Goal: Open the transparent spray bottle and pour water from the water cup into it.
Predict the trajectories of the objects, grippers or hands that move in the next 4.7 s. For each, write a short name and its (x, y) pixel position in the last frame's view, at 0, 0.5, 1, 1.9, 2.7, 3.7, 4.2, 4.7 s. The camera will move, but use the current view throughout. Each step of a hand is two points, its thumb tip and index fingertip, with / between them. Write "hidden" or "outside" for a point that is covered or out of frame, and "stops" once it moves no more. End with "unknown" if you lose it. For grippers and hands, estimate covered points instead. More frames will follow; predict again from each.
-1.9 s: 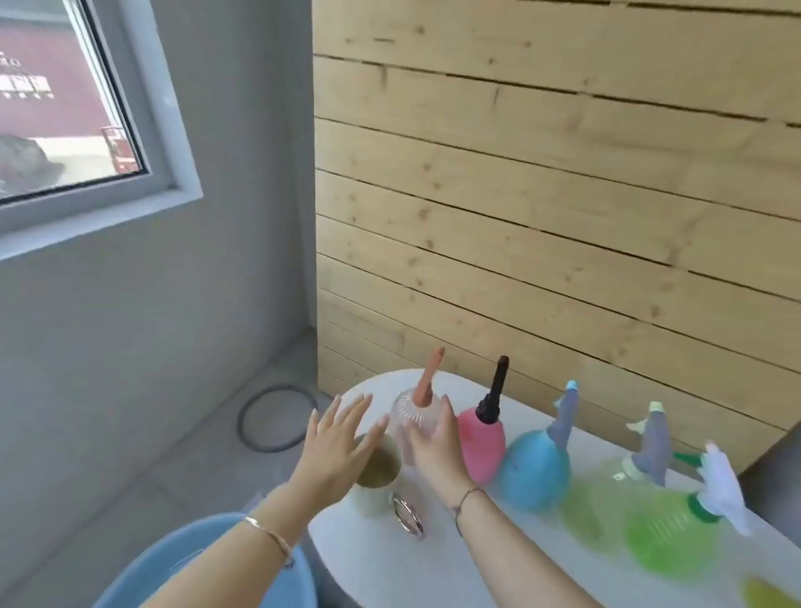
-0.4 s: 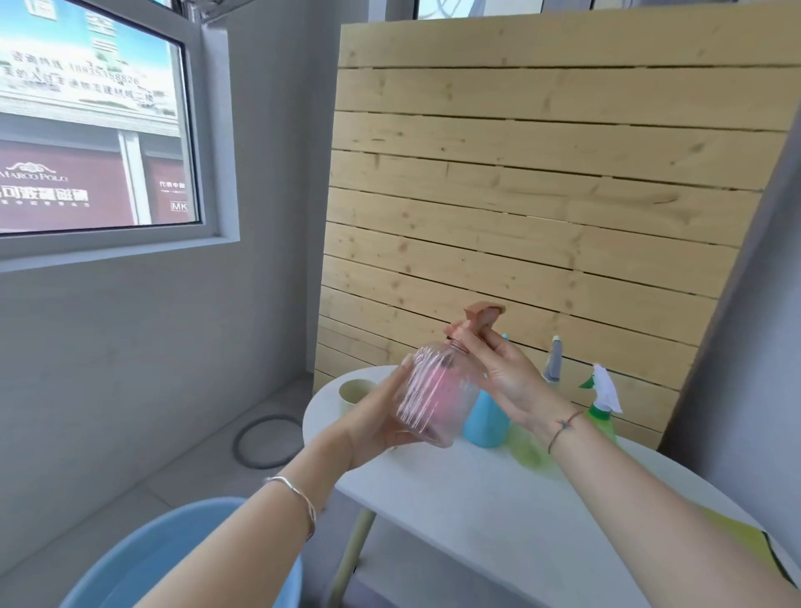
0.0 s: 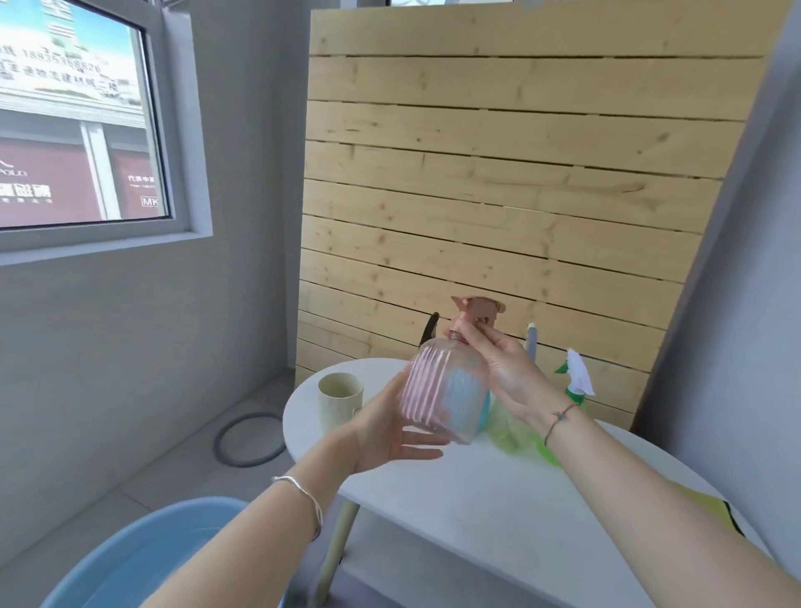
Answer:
transparent ribbed spray bottle: (444, 391) (437, 396) (432, 405) (382, 453) (321, 461) (50, 559) (36, 579) outside
salmon-pink spray nozzle with tube: (476, 312) (468, 315) (475, 304) (442, 429) (442, 444) (442, 444) (442, 444) hidden
cream cup with metal ring handle: (340, 400) (340, 400) (340, 400) (340, 400) (340, 400) (188, 460) (163, 509) (198, 598)
left hand: (412, 359)/(442, 394) (448, 378)/(432, 373) (440, 381)/(416, 371) (397, 438)/(374, 413) (333, 453)/(316, 428) (78, 551)/(66, 512) (71, 568)/(55, 540) outside
right hand: (459, 325)/(447, 325) (448, 327)/(435, 324) (454, 312)/(443, 311) (435, 440)/(441, 434) (375, 412)/(371, 419) (240, 427)/(227, 451) (199, 463)/(210, 480) (208, 571)/(221, 568)

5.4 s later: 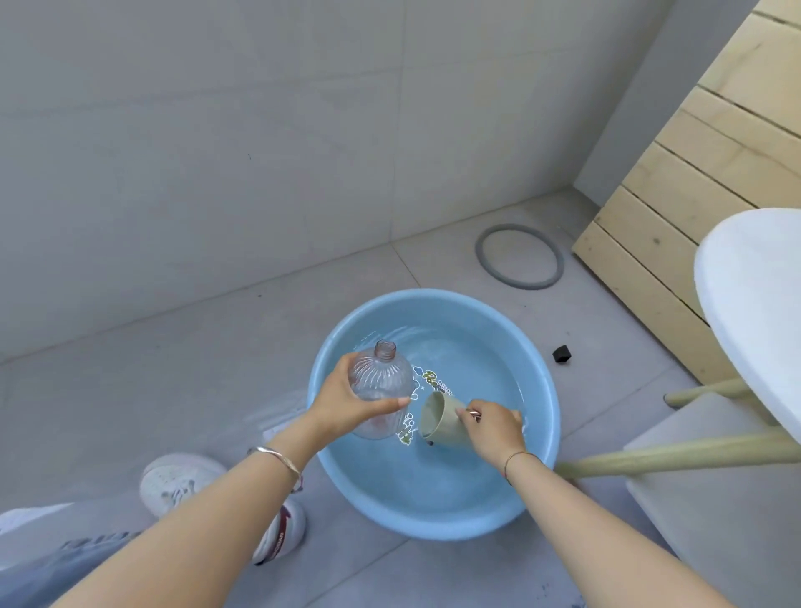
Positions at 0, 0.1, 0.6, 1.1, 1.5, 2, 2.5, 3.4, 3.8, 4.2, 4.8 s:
transparent ribbed spray bottle: (379, 391) (381, 394) (381, 376) (421, 364) (449, 376) (448, 374) (441, 376) (440, 383) stops
cream cup with metal ring handle: (444, 420) (440, 420) (462, 373) (533, 341) (550, 339) (545, 337) (543, 330) stops
left hand: (404, 402)/(372, 358) (406, 404)/(374, 361) (409, 387)/(369, 339) (453, 387)/(411, 316) (479, 406)/(445, 331) (479, 403)/(441, 329) (470, 404)/(431, 331) (471, 409)/(430, 337) stops
right hand: (463, 403)/(472, 424) (461, 407)/(467, 429) (511, 352)/(528, 376) (579, 300)/(629, 335) (597, 293)/(620, 322) (579, 287)/(611, 315) (572, 282)/(600, 309) (564, 277)/(601, 301) (560, 276)/(594, 299) stops

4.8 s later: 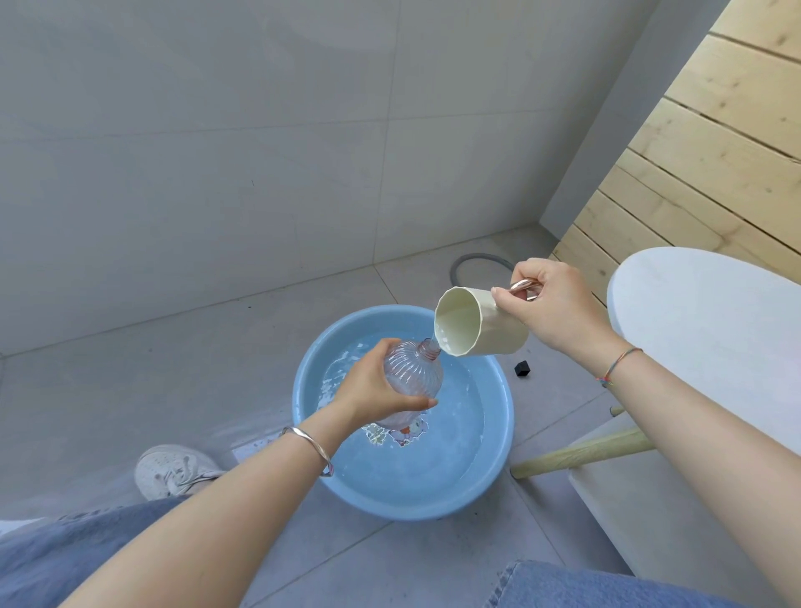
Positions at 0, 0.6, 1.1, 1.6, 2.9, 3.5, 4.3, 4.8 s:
transparent ribbed spray bottle: (412, 379) (412, 380) (412, 380) (410, 384) (367, 392) (354, 390) (380, 376) (409, 384)
cream cup with metal ring handle: (478, 321) (475, 320) (469, 315) (460, 311) (449, 417) (419, 425) (478, 327) (497, 337)
left hand: (436, 399)/(403, 343) (437, 400)/(404, 344) (436, 401)/(404, 345) (435, 404)/(404, 349) (389, 405)/(360, 362) (376, 406)/(347, 362) (407, 394)/(374, 339) (432, 406)/(401, 347)
right hand: (496, 288)/(523, 304) (493, 291)/(519, 302) (484, 292)/(511, 301) (468, 299)/(496, 303) (450, 394)/(461, 407) (442, 404)/(444, 420) (524, 309)/(534, 330) (543, 310)/(553, 329)

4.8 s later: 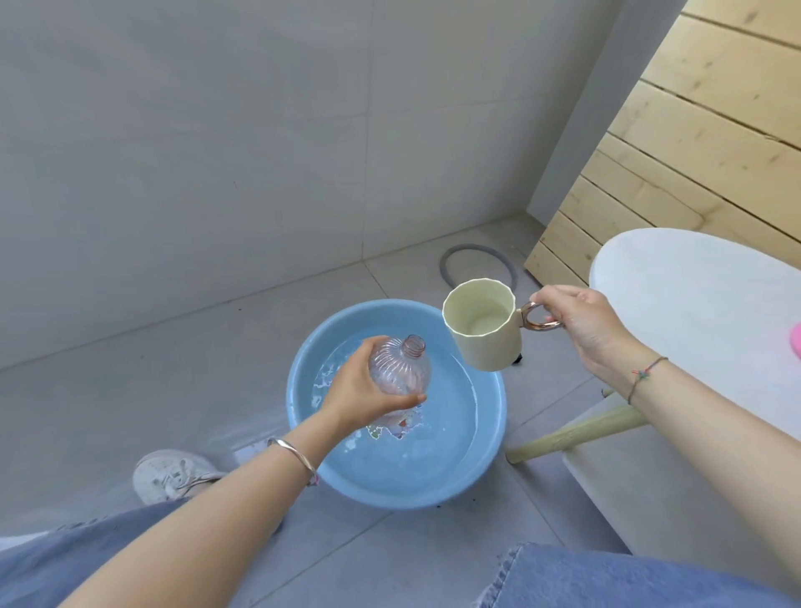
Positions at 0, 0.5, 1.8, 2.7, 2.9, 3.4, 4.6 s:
transparent ribbed spray bottle: (399, 376) (408, 382) (409, 388) (411, 388) (412, 388) (411, 388) (390, 387)
cream cup with metal ring handle: (483, 325) (479, 337) (483, 323) (477, 322) (474, 323) (467, 322) (455, 323)
left hand: (423, 396)/(390, 340) (433, 401)/(402, 345) (432, 407)/(399, 352) (434, 407)/(401, 352) (435, 407)/(402, 352) (435, 408)/(402, 353) (416, 404)/(381, 356)
right hand: (527, 295)/(537, 314) (511, 306)/(528, 322) (508, 292)/(530, 305) (497, 289)/(520, 301) (493, 291)/(516, 302) (480, 297)/(502, 305) (485, 303)/(497, 322)

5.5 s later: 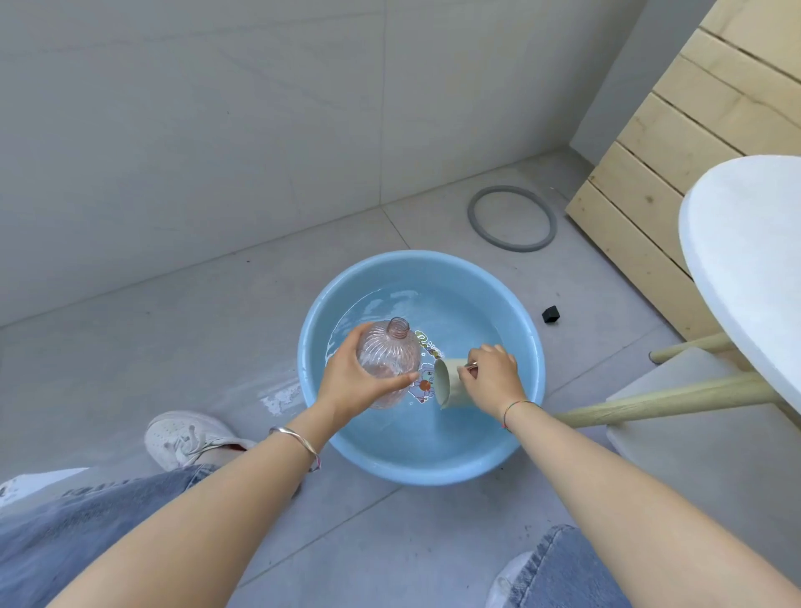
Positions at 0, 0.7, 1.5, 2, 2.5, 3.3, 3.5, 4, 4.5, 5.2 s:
transparent ribbed spray bottle: (388, 359) (380, 350) (412, 356) (417, 360) (416, 361) (424, 360) (425, 360) (424, 360) (423, 359) (420, 353)
cream cup with metal ring handle: (454, 382) (455, 335) (506, 313) (499, 316) (497, 307) (495, 300) (492, 300) (488, 299) (482, 298) (502, 289)
left hand: (415, 377)/(382, 327) (410, 369)/(374, 317) (444, 382)/(404, 314) (444, 385)/(408, 321) (444, 386)/(408, 322) (451, 383)/(418, 323) (452, 385)/(417, 323) (453, 384)/(417, 322) (453, 382)/(417, 319) (452, 376)/(412, 313)
right hand: (463, 364)/(469, 373) (493, 317)/(505, 324) (550, 272)/(571, 290) (528, 273)/(554, 293) (525, 261)/(555, 280) (523, 256)/(552, 273) (522, 255)/(551, 272) (511, 258)/(540, 273) (500, 260)/(529, 272) (550, 250)/(570, 276)

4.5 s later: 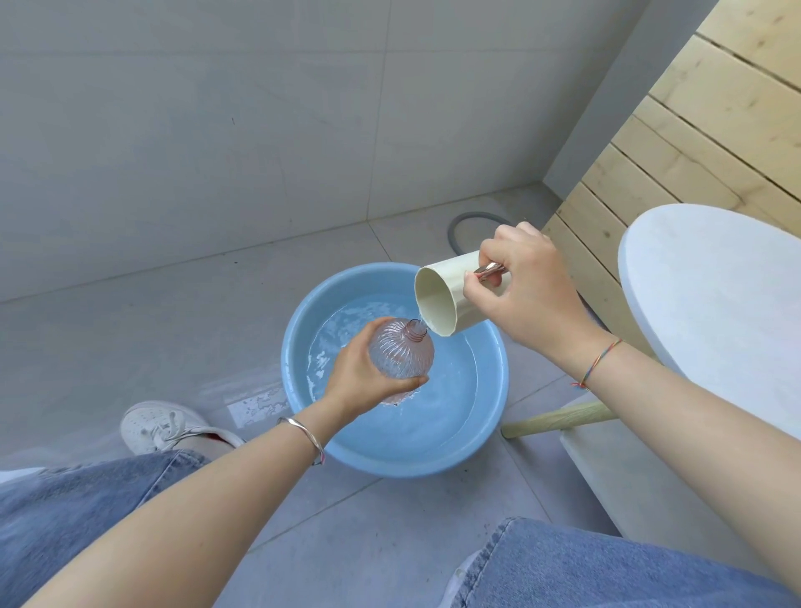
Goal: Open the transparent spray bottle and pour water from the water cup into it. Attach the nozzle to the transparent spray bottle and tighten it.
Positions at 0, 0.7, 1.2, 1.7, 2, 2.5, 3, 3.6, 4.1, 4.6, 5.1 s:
transparent ribbed spray bottle: (400, 357) (398, 351) (472, 295) (663, 325) (686, 329) outside outside outside outside outside outside
cream cup with metal ring handle: (453, 293) (471, 292) (677, 208) outside outside outside stops
left hand: (426, 379)/(397, 322) (426, 373)/(393, 316) (507, 327)/(475, 249) (724, 372)/(666, 264) (754, 375)/(685, 268) outside outside outside outside outside outside
right hand: (471, 270)/(494, 281) (513, 266)/(529, 289) (720, 233)/(742, 252) outside outside outside outside unknown

